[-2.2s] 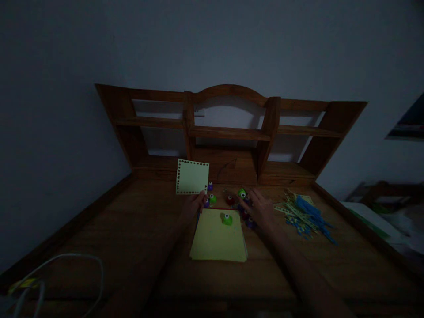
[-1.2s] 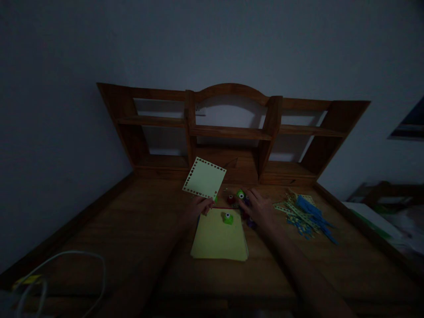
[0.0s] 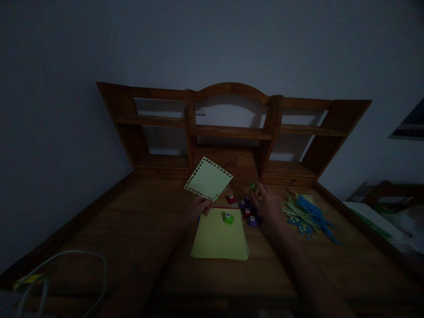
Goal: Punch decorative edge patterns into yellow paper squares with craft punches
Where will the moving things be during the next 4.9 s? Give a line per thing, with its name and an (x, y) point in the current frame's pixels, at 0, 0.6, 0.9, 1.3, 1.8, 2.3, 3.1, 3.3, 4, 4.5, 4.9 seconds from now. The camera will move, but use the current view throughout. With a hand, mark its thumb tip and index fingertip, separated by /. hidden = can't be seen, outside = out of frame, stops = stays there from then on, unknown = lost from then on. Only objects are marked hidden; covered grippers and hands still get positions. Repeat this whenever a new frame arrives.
green craft punch: (254, 189) (258, 200) stops
right hand: (253, 193)/(254, 183) (260, 202)/(257, 200) (258, 201)/(255, 194) (258, 202)/(254, 199) (257, 202)/(255, 198) (257, 202)/(256, 198) (256, 201)/(256, 199) (256, 201)/(256, 199) (255, 201)/(255, 199) (255, 200)/(256, 198) (257, 194)/(259, 196)

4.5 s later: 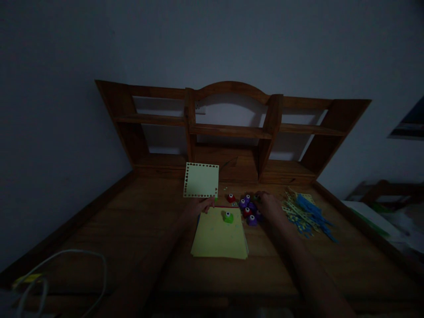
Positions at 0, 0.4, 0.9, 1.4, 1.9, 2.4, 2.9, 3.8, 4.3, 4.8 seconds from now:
yellow paper square with punched border: (201, 180) (202, 183) (204, 186) (204, 183) (209, 183) (210, 183) (207, 180) (210, 181) (209, 186) (213, 187)
left hand: (213, 197)/(209, 210) (212, 196)/(212, 207) (212, 197)/(212, 209) (210, 193)/(210, 205) (214, 192)/(214, 200) (217, 197)/(216, 202) (217, 194)/(216, 201) (218, 197)/(217, 202) (221, 200)/(219, 209) (223, 201)/(220, 210)
right hand: (255, 200)/(256, 198) (257, 194)/(258, 195) (234, 198)/(235, 194) unknown

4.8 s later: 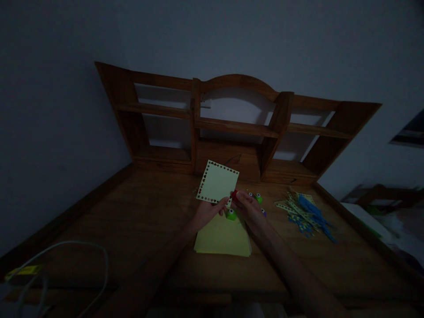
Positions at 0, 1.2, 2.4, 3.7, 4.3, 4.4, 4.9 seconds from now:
red craft punch: (235, 195) (234, 199) (233, 199) (235, 197) (242, 195) (243, 195) (247, 191)
left hand: (229, 198)/(225, 207) (229, 203)/(225, 210) (230, 204)/(225, 211) (221, 193)/(219, 204) stops
right hand: (238, 195)/(235, 193) (235, 197)/(234, 196) (234, 199)/(232, 199) (238, 194)/(233, 194) (249, 187)/(240, 194) (250, 187)/(241, 194) (254, 185)/(242, 189)

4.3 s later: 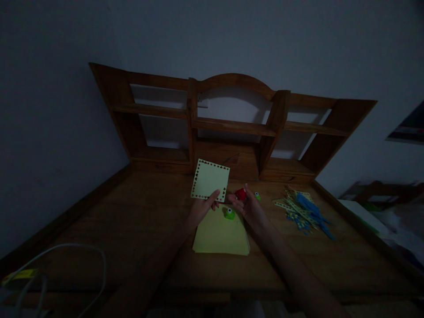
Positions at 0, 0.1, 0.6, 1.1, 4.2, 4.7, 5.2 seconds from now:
yellow paper square with punched border: (211, 180) (210, 181) (210, 181) (210, 180) (195, 168) stops
red craft punch: (240, 194) (241, 194) (244, 190) (247, 188) (259, 202) stops
left hand: (219, 192)/(217, 204) (219, 192)/(217, 204) (219, 192)/(217, 204) (219, 192)/(218, 203) (199, 189)/(196, 185) (203, 191)/(201, 187) (203, 183)/(203, 187)
right hand: (247, 186)/(238, 193) (248, 186)/(239, 193) (252, 184)/(240, 189) (255, 183)/(239, 188) (255, 195)/(255, 198) (265, 187)/(265, 190) (267, 188)/(268, 194)

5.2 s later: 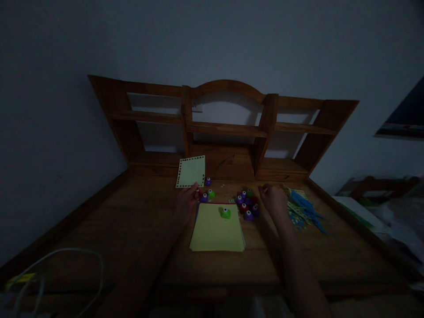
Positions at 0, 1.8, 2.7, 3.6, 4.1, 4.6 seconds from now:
yellow paper square with punched border: (191, 172) (199, 175) (196, 172) (207, 181) (208, 175) (211, 174)
purple craft punch: (240, 200) (240, 202) (231, 192) (232, 191) (228, 193) (225, 192)
left hand: (198, 185)/(199, 188) (204, 187)/(202, 192) (198, 185)/(197, 183) (209, 192)/(209, 194) (211, 190)/(210, 193) (211, 190)/(210, 189)
right hand: (261, 187)/(262, 192) (240, 206)/(243, 206) (229, 196)/(231, 190) (233, 190)/(230, 189) (225, 197)/(227, 188) (225, 197)/(227, 188)

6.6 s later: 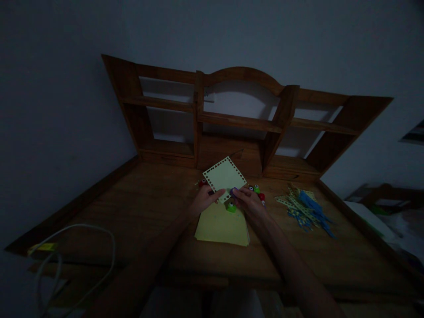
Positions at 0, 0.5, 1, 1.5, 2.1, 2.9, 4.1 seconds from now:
yellow paper square with punched border: (225, 178) (224, 178) (226, 181) (225, 179) (214, 166) (214, 171) (216, 170)
purple craft punch: (233, 193) (233, 193) (233, 193) (232, 194) (232, 192) (243, 188) (234, 189)
left hand: (225, 191)/(225, 194) (225, 192)/(225, 193) (227, 195)/(227, 189) (227, 195)/(227, 191) (217, 179)/(219, 190) (220, 185)/(219, 190) (224, 186)/(222, 194)

